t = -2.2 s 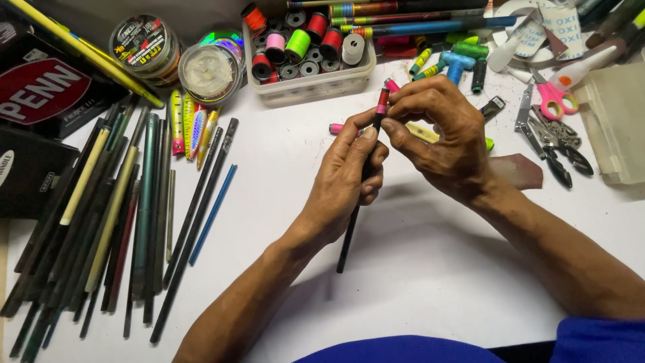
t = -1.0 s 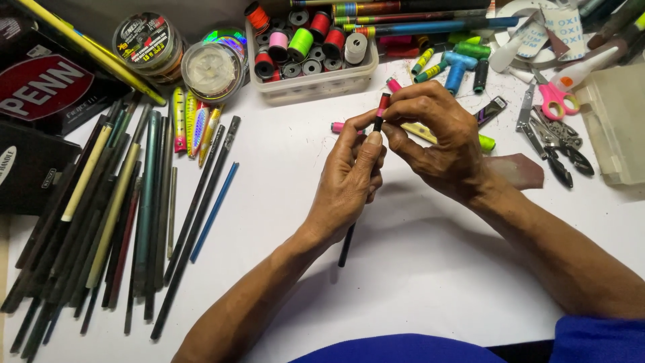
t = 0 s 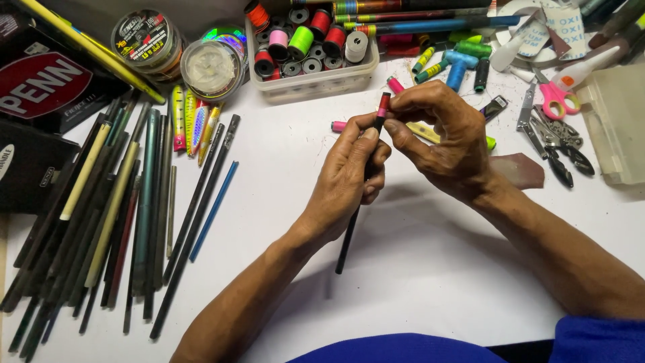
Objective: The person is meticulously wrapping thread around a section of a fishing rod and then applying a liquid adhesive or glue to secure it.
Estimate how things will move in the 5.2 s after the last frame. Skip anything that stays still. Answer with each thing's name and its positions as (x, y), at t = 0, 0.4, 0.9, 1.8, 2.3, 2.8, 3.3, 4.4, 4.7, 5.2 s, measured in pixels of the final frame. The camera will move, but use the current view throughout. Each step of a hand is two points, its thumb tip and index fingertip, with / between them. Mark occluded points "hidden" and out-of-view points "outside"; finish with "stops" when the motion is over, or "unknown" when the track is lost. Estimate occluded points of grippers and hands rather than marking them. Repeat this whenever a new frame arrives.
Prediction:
black fishing rod section with red and pink wrap: (363, 184) (363, 185) (364, 186) (366, 186) (364, 184) (331, 171) (320, 165) (323, 167) stops
light pink thread spool: (341, 127) (341, 127) (341, 127) (341, 127) (341, 127) (341, 127) (341, 127) (388, 102) (393, 126) (392, 159)
pale yellow craft knife: (423, 131) (423, 131) (423, 131) (423, 131) (423, 131) (414, 126) (464, 108) hidden hidden hidden
left hand: (374, 130)/(391, 121) (375, 131)/(393, 123) (382, 133)/(397, 124) (387, 131)/(399, 124) (385, 137)/(393, 120) (339, 105)/(368, 118) (324, 101)/(355, 104) (375, 127)/(376, 132) (373, 125)/(370, 126) (372, 133)/(372, 138)
right hand: (388, 123)/(395, 105) (398, 112)/(398, 99) (399, 111)/(407, 98) (393, 115)/(407, 98) (387, 114)/(403, 103) (418, 138)/(424, 124) (467, 120)/(474, 112) (404, 111)/(399, 89) (401, 133)/(404, 125) (407, 164)/(410, 165)

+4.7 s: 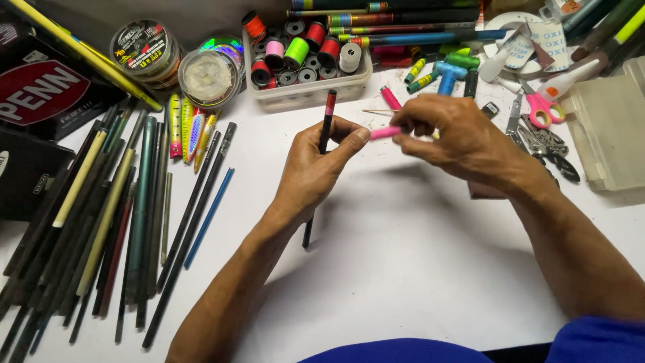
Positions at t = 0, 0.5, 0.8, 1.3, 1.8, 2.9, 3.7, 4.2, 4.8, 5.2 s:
black fishing rod section with red and pink wrap: (319, 169) (321, 172) (325, 173) (325, 176) (329, 181) (331, 194) (336, 191) (332, 192) (338, 195) (339, 196)
light pink thread spool: (385, 132) (384, 163) (388, 145) (385, 155) (390, 121) (397, 67) stops
dark green thread spool: (463, 61) (463, 61) (463, 61) (463, 61) (463, 61) (463, 61) (463, 61) (463, 61) (455, 65) (451, 68)
left hand: (366, 131)/(364, 132) (366, 139)/(366, 143) (374, 141)/(372, 144) (376, 148)/(372, 151) (381, 154)/(378, 154) (354, 140)/(372, 138) (348, 119)/(373, 127) (348, 118)/(363, 139) (348, 133)/(368, 133) (357, 136)/(373, 140)
right hand: (394, 139)/(396, 132) (400, 169)/(403, 169) (404, 152)/(398, 149) (398, 158)/(394, 151) (405, 122)/(399, 113) (427, 65)/(425, 54) (474, 45)/(474, 50) (486, 49)/(480, 41) (459, 52)/(473, 47) (453, 55)/(469, 45)

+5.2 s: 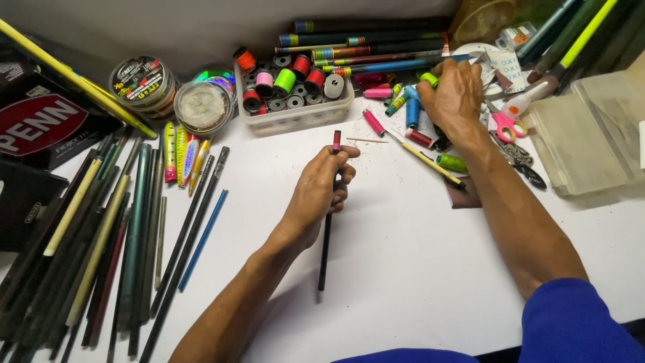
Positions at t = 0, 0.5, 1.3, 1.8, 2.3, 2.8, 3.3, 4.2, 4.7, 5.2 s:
black fishing rod section with red and pink wrap: (330, 211) (327, 212) (320, 203) (330, 201) (287, 188) (296, 187) (291, 185) (311, 188) (330, 193) (330, 191)
lime green thread spool: (430, 80) (425, 84) (410, 83) (356, 140) (390, 117) (372, 152) stops
dark green thread spool: (423, 93) (419, 96) (412, 103) stops
left hand: (343, 155)/(357, 158) (344, 162)/(364, 159) (340, 157)/(357, 148) (379, 164)/(366, 156) (313, 138)/(312, 137) (330, 135)/(332, 137) (324, 134)/(328, 138) (335, 144)/(346, 146) (354, 154)/(368, 151) (354, 155)/(371, 165)
right hand: (424, 82)/(438, 73) (430, 84)/(435, 77) (426, 85)/(424, 78) (379, 132)/(367, 132) (410, 106)/(398, 105) (392, 145)/(392, 141) (370, 124)/(365, 125) (363, 153)/(363, 151) (364, 146)/(360, 136) (367, 140)/(363, 131)

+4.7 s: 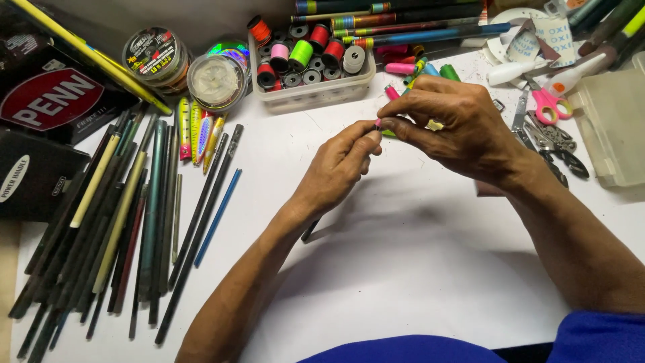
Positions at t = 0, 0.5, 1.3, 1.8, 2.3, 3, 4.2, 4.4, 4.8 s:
black fishing rod section with red and pink wrap: (347, 175) (346, 174) (346, 176) (332, 172) stops
left hand: (374, 135)/(390, 131) (374, 135)/(393, 146) (375, 137)/(395, 156) (356, 129)/(377, 156) (354, 130)/(375, 154) (360, 130)/(378, 156) (360, 132)/(369, 154) (359, 126)/(371, 150) (359, 128)/(362, 144)
right hand: (386, 126)/(382, 114) (390, 119)/(386, 109) (392, 107)/(396, 102) (391, 146)/(391, 138) (392, 161)/(382, 148) (396, 157)/(387, 148) (387, 149)/(387, 150) (388, 145)/(386, 147) (392, 137)/(384, 144)

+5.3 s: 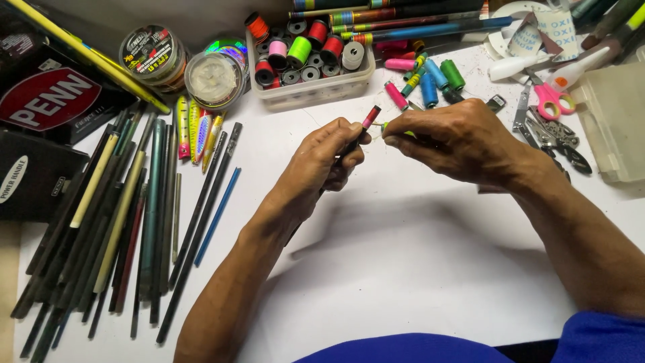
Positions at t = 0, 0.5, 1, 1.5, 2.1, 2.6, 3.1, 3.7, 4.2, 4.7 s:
black fishing rod section with red and pink wrap: (331, 175) (338, 177) (312, 166) (326, 168) (335, 176) stops
left hand: (358, 123)/(361, 143) (386, 152)/(383, 163) (362, 128)/(354, 136) (355, 124)/(356, 134) (352, 121)/(374, 139) (362, 127)/(375, 138) (357, 124)/(373, 138) (363, 129)/(367, 136) (357, 126)/(367, 135) (359, 126)/(375, 138)
right hand: (396, 138)/(387, 140) (392, 121)/(382, 121) (389, 139)/(386, 142) (394, 130)/(383, 136) (389, 128)/(376, 130) (391, 125)/(375, 126) stops

